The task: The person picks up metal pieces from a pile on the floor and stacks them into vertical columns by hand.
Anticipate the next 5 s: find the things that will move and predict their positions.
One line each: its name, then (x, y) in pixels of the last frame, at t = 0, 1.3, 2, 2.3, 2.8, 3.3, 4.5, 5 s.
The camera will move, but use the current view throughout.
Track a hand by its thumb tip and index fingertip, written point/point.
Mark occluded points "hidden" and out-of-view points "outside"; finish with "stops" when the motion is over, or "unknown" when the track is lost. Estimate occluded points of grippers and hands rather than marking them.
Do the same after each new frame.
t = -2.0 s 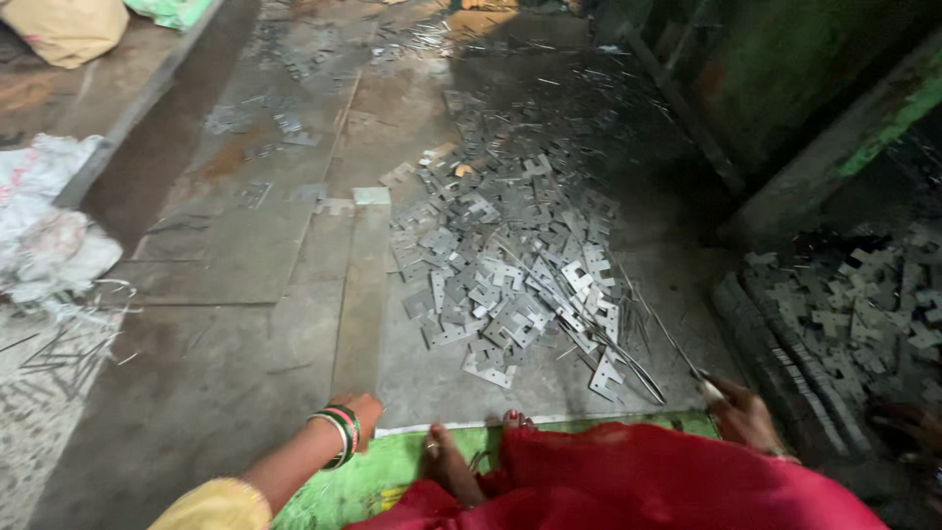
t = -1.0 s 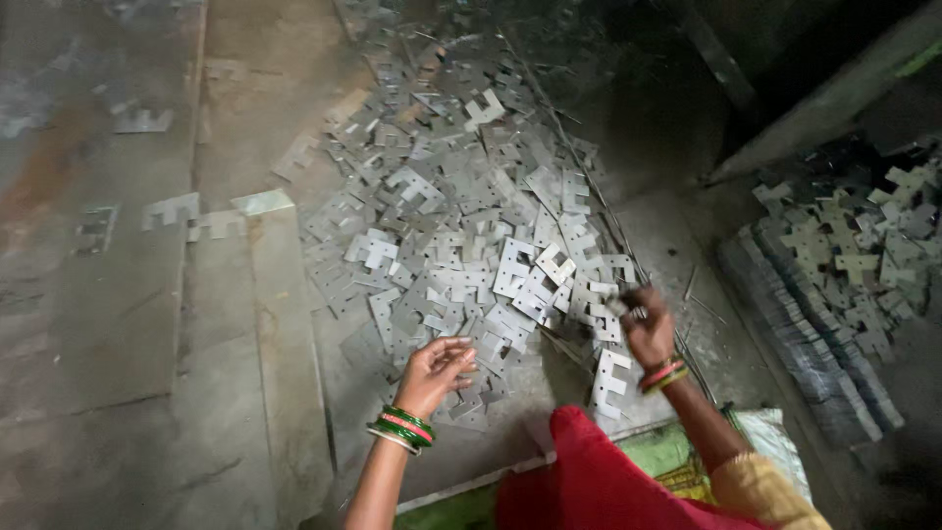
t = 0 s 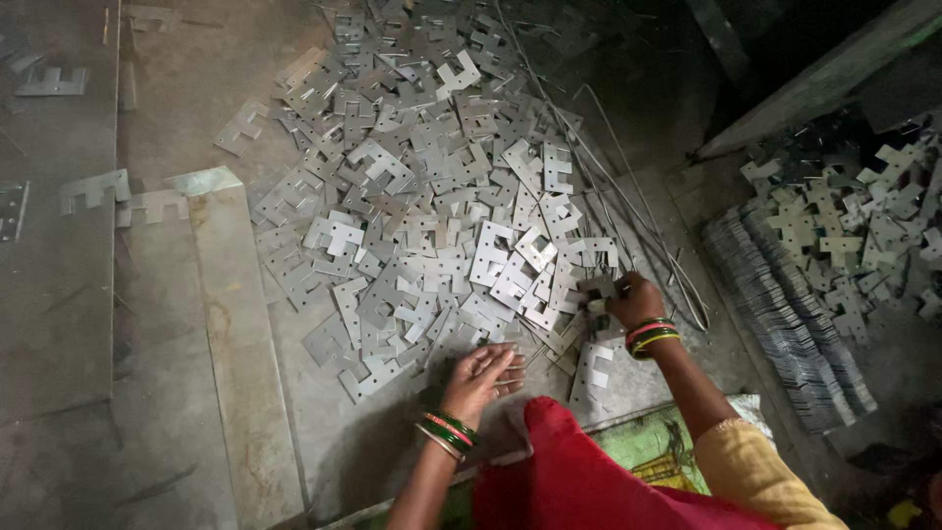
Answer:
stack of E-shaped metal plates: hidden (472, 357) (471, 362) (466, 353) (469, 363) (441, 365) stops
left hand: (507, 355)/(512, 351) (454, 329)/(479, 326) (440, 333)/(469, 327) (401, 331)/(451, 317) (444, 342)/(463, 338) (382, 331)/(441, 310) (372, 347)/(425, 323) (381, 348)/(432, 329)
right hand: (610, 292)/(625, 281) (576, 302)/(545, 293) (554, 257)/(556, 244) (526, 315)/(517, 287) (589, 307)/(584, 305) (537, 280)/(559, 270) (502, 296)/(503, 279) (514, 338)/(521, 310)

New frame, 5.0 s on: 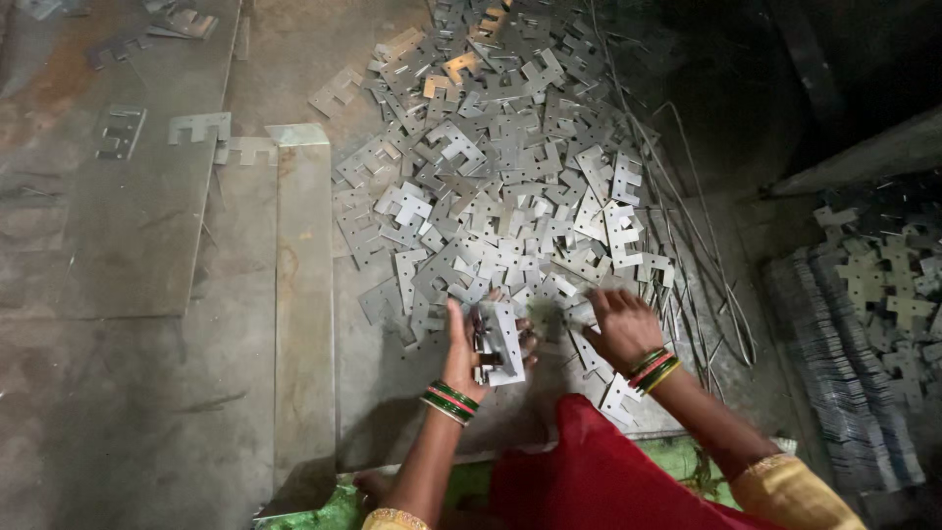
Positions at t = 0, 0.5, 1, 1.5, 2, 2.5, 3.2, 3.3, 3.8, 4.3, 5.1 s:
stack of E-shaped metal plates: (499, 343) (481, 361) (440, 380) (451, 387) (459, 388) (477, 374) (458, 384) (452, 388) (446, 385) (453, 388) (448, 381)
left hand: (447, 310)/(496, 302) (425, 335)/(479, 327) (418, 350)/(448, 349) (436, 358)/(451, 353) (413, 344)/(475, 350) (433, 345)/(472, 351) (445, 357)/(465, 349) (435, 359)/(458, 352) (404, 357)/(449, 354) (449, 373)/(450, 346) (444, 368)/(458, 360)
right hand: (572, 326)/(584, 300) (534, 342)/(540, 310) (532, 334)/(517, 304) (540, 317)/(535, 283) (533, 362)/(542, 304) (549, 337)/(517, 321) (488, 288)/(462, 276) (467, 296)/(426, 273) (494, 322)/(468, 309) (514, 300)/(516, 266) (530, 301)/(518, 277)

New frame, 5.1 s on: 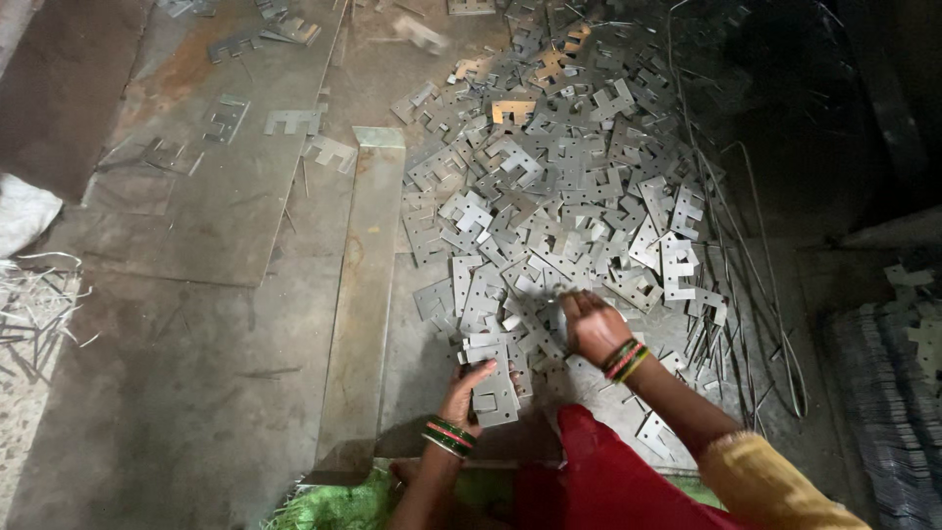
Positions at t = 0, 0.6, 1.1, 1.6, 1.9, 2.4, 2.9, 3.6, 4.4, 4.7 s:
left hand: (489, 366)/(502, 360) (465, 347)/(504, 356) (467, 348)/(510, 361) (487, 348)/(509, 352) (490, 359)/(510, 363) (489, 361)/(507, 348) (482, 365)/(502, 356) (471, 362)/(490, 362) (464, 366)/(497, 370) (463, 359)/(492, 359)
right hand: (579, 315)/(568, 290) (591, 303)/(588, 280) (596, 306)/(579, 295) (587, 347)/(545, 332) (624, 294)/(598, 273) (601, 324)/(598, 313) (575, 313)/(580, 307) (590, 301)/(605, 282) (543, 315)/(518, 297) (556, 333)/(530, 325)

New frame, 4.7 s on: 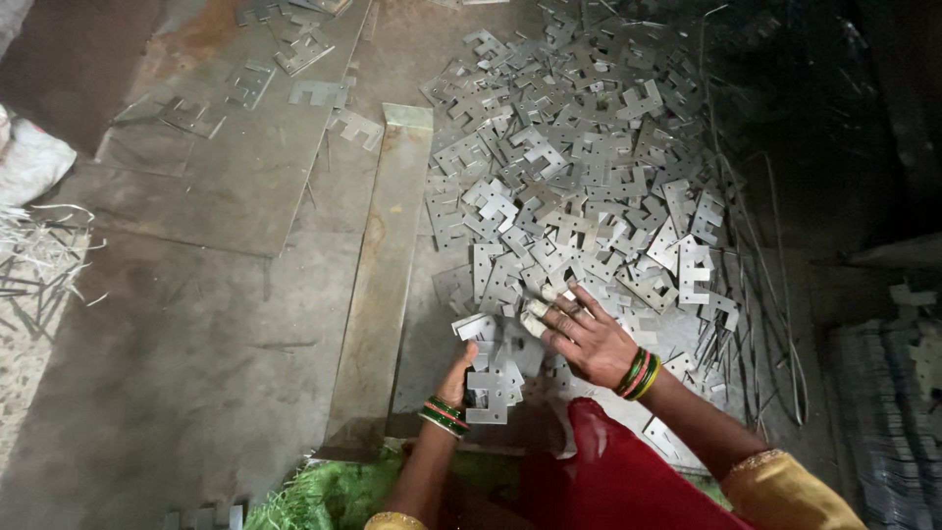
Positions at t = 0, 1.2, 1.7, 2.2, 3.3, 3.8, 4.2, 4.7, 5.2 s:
left hand: (474, 345)/(502, 347) (464, 345)/(500, 344) (470, 342)/(508, 341) (462, 349)/(495, 347) (470, 347)/(500, 343) (467, 351)/(502, 348) (458, 357)/(499, 354) (474, 350)/(507, 354) (468, 365)/(478, 347)
right hand: (572, 324)/(548, 314) (591, 338)/(611, 311) (580, 340)/(577, 326) (591, 357)/(612, 331) (597, 334)/(581, 327) (601, 324)/(606, 310) (607, 326)/(619, 295) (555, 353)/(532, 358) (517, 389)/(484, 367)

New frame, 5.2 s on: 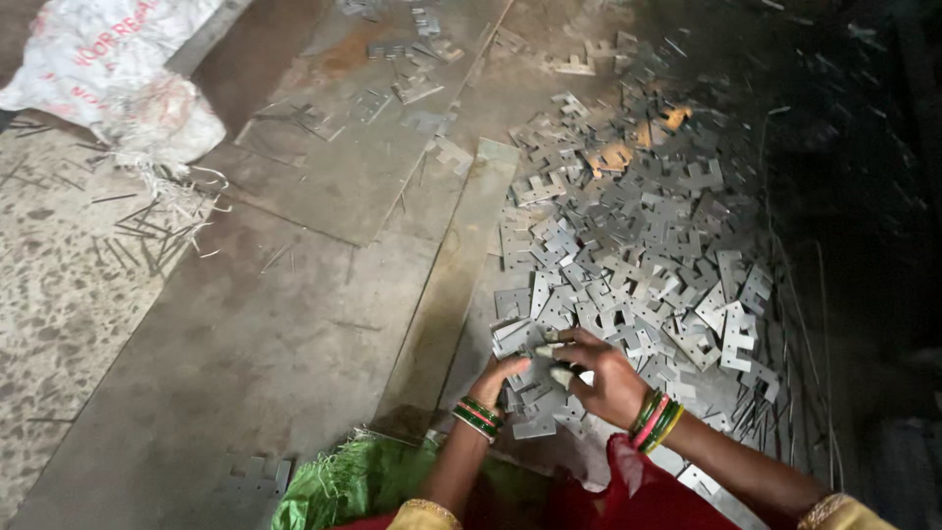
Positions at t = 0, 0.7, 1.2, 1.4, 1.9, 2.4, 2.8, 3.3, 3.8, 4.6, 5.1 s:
stack of E-shaped metal plates: (530, 371) (485, 363) (461, 340) (458, 342) (432, 354) (434, 346) (437, 348) (441, 349) (434, 352) (446, 217) (463, 173)
left hand: (524, 363)/(533, 351) (472, 351)/(488, 342) (451, 363)/(459, 322) (445, 373)/(456, 331) (379, 310)/(402, 293) (375, 300)/(418, 289) (382, 305)/(423, 293) (434, 378)/(418, 345) (416, 439)/(417, 437) (397, 449)/(402, 441) (404, 445)/(403, 437)
right hand: (576, 382)/(550, 356) (519, 361)/(494, 361) (473, 355)/(480, 300) (468, 365)/(473, 316) (443, 375)/(461, 311) (438, 379)/(459, 303) (437, 384)/(460, 317) (455, 383)/(455, 319) (450, 379)/(451, 319) (457, 242)/(466, 192) (505, 202)/(523, 169)

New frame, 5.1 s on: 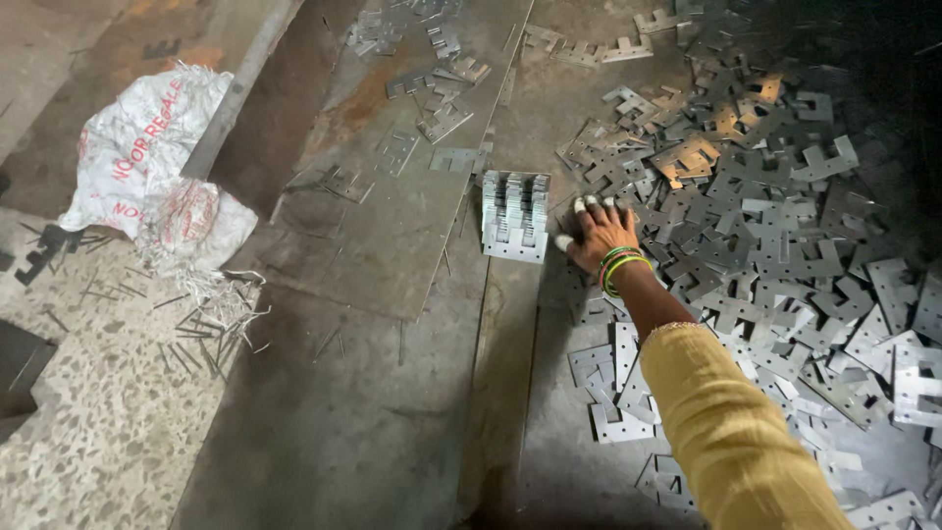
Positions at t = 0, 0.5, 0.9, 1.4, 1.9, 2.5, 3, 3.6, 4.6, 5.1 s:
small stack of E-shaped metal plates: hidden hidden hidden hidden hidden (648, 377) (610, 359) (607, 356) (630, 361) (618, 370)
left hand: (489, 524)/(487, 513) (484, 528)/(487, 518) outside/(472, 529) (646, 471)/(630, 449) (623, 400)/(619, 392) (610, 354)/(623, 363) (629, 358)/(624, 342) (617, 346)/(610, 332) (624, 343)/(631, 336) (589, 338)/(642, 360)
right hand: (567, 241)/(583, 199) (638, 390)/(630, 342) (747, 356)/(746, 335) (778, 422)/(760, 399) (776, 424)/(751, 400) (725, 389)/(726, 371) (739, 296)/(707, 285) (692, 312)/(689, 292) (697, 301)/(712, 271) (758, 332)/(736, 281)

